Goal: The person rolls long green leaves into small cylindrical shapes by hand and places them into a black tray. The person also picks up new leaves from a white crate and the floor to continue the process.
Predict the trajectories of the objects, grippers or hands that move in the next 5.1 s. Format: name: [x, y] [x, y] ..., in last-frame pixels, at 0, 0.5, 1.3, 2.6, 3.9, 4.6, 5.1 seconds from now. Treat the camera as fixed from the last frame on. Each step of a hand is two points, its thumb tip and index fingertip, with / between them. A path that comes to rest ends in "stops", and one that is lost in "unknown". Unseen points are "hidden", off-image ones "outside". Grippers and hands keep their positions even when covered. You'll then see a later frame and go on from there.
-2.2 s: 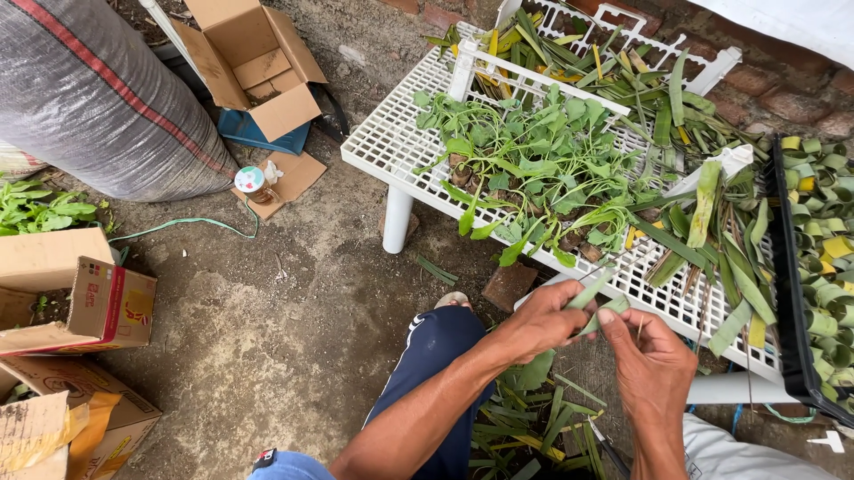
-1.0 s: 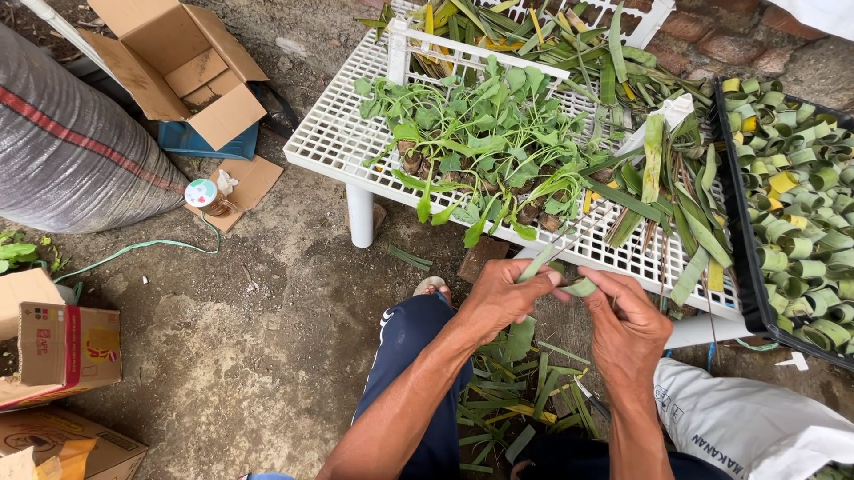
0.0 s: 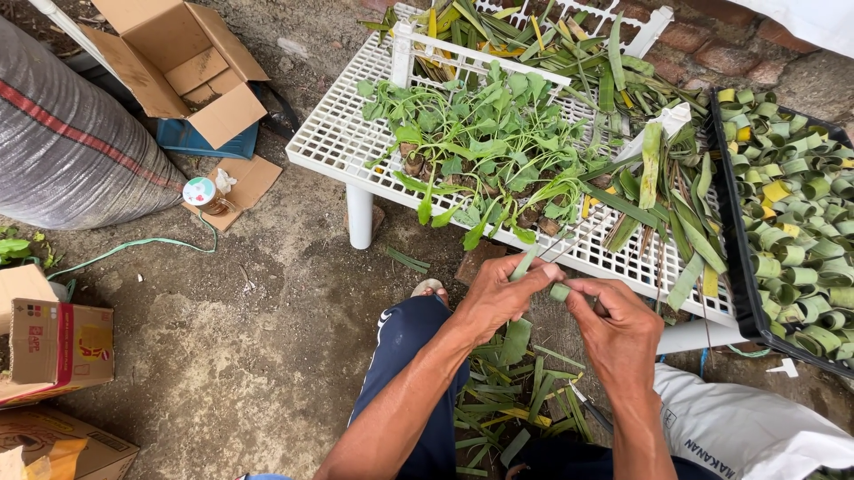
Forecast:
green leaf strip: [559, 291] [560, 293] [553, 279] [577, 297] [720, 389] hidden hidden
green leaf strip: [524, 264] [532, 271] [511, 259] [531, 275] [710, 408] [802, 243] [776, 320]
left hand: [555, 271]/[559, 280] [559, 291]/[551, 296] [546, 277]/[542, 278] [566, 301]/[565, 291] [694, 394]/[703, 397] [824, 285]/[800, 247] [768, 371]/[764, 312]
right hand: [570, 293]/[570, 280] [567, 297]/[567, 280] [586, 302]/[576, 268] [594, 314]/[589, 296] [724, 409]/[723, 400] outside [789, 330]/[798, 307]

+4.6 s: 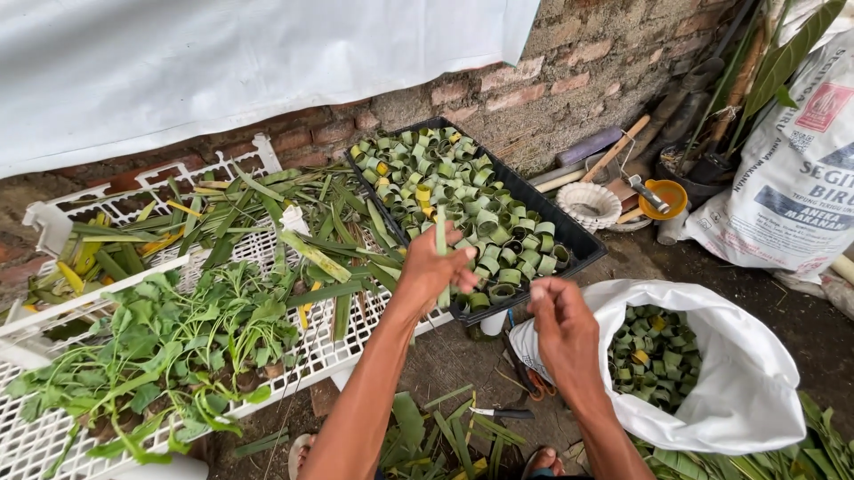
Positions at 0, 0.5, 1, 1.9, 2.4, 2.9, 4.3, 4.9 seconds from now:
green leaf strip: [442, 233] [450, 315] [460, 303] [458, 308] [482, 316] [436, 295] [477, 309] [467, 346]
left hand: [470, 254]/[450, 231] [473, 360]/[454, 305] [453, 314]/[457, 318] [467, 319]/[469, 336] [480, 340]/[496, 335] [419, 287]/[413, 286] [480, 331]/[487, 342] [478, 327]/[495, 342]
right hand: [543, 298]/[533, 291] [459, 317]/[442, 304] [484, 295]/[474, 287] [496, 297]/[492, 287] [500, 301]/[497, 288] [477, 323]/[476, 311] [494, 310]/[511, 305] [483, 314]/[479, 300]

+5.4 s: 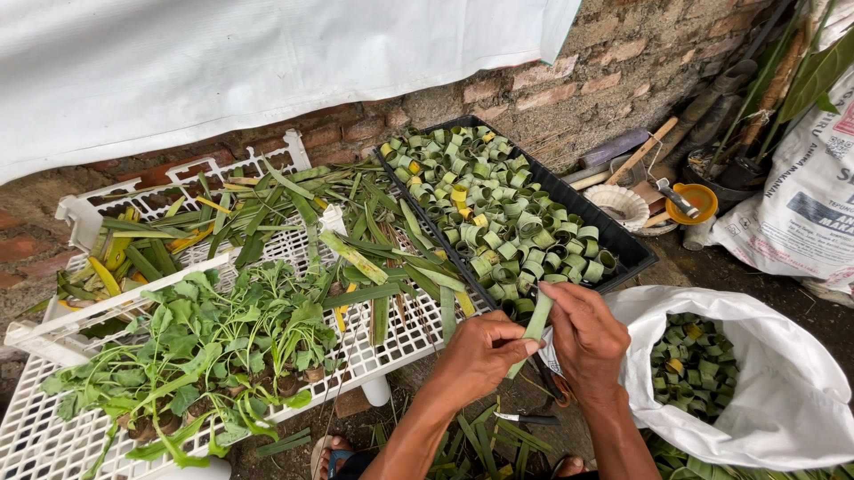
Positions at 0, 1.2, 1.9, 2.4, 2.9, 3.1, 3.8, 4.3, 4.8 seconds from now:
green leaf strip: [535, 324] [516, 317] [511, 319] [489, 296] [500, 300] [506, 310] [517, 300] [513, 300] [522, 308]
left hand: [537, 348]/[534, 339] [501, 324]/[519, 301] [513, 315]/[507, 316] [488, 297]/[487, 289] [498, 305]/[501, 297] [491, 307]/[504, 331] [514, 305]/[509, 297] [512, 307]/[508, 304] [521, 307]/[519, 311]
right hand: [555, 298]/[549, 284] [517, 315]/[521, 301] [517, 313]/[518, 303] [525, 319]/[517, 293] [512, 324]/[509, 304] [515, 328]/[511, 307] [530, 320]/[527, 309] [535, 305]/[516, 296] [535, 310]/[520, 305]

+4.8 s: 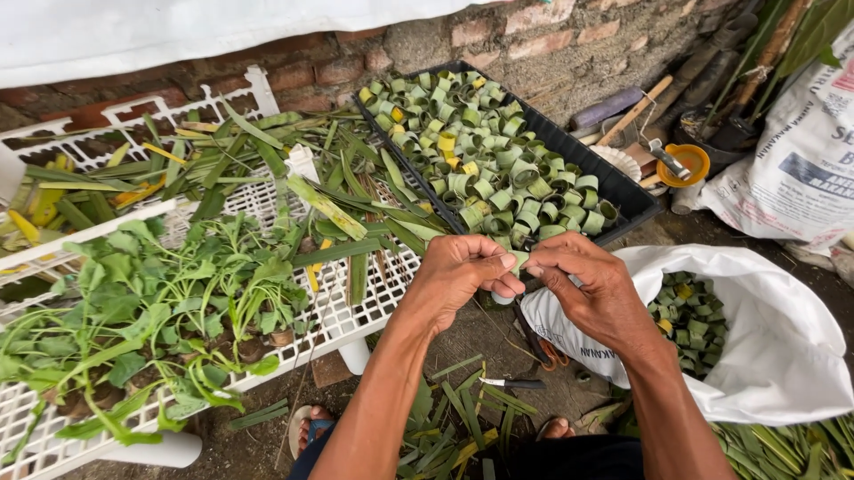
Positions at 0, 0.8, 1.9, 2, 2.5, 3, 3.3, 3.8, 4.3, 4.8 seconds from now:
green leaf strip: [518, 263] [534, 231] hidden hidden hidden hidden hidden hidden hidden hidden
bunch of long green leaves: [330, 224] [330, 224] [330, 224] [330, 224] [330, 224] [330, 224] [330, 224] [358, 232] [358, 227] [368, 221]
left hand: [516, 262]/[513, 267] [518, 251]/[527, 249] [431, 206]/[434, 207] [385, 206]/[395, 221] [316, 266]/[343, 196] [333, 244]/[374, 193] [338, 218]/[350, 201] [365, 234]/[369, 222] [359, 244]/[365, 209] [354, 215]/[372, 202]
right hand: [533, 264]/[516, 258] [542, 248]/[537, 242] [645, 241]/[648, 229] [651, 247]/[656, 234] [615, 269]/[628, 247] [587, 271]/[600, 242] [587, 277]/[598, 245] [583, 278]/[589, 252] [573, 280]/[574, 259] [572, 277]/[573, 258]

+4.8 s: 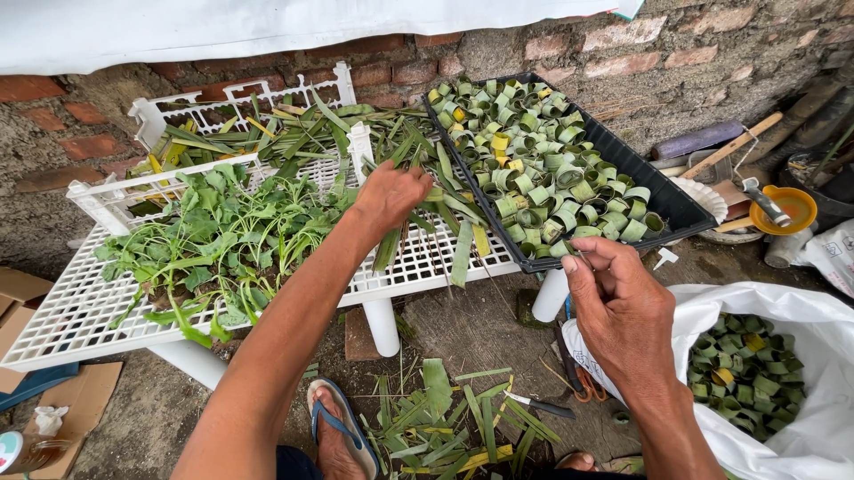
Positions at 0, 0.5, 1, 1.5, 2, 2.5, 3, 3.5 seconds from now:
bunch of long green leaves: [411, 200] [407, 137] [460, 272] [469, 243] [530, 253] [471, 219] [413, 219] [400, 219]
left hand: [402, 197]/[420, 188] [387, 131]/[394, 124] [461, 260]/[466, 245] [484, 220]/[492, 217] [531, 234]/[545, 245] [477, 221]/[497, 236] [442, 208]/[452, 216] [415, 202]/[426, 193]
right hand: [580, 260]/[583, 241] [564, 255]/[563, 239] [484, 248]/[481, 232] [500, 263]/[492, 276] [560, 250]/[548, 257] [484, 235]/[496, 214] [432, 243]/[436, 208] [532, 289]/[551, 265]

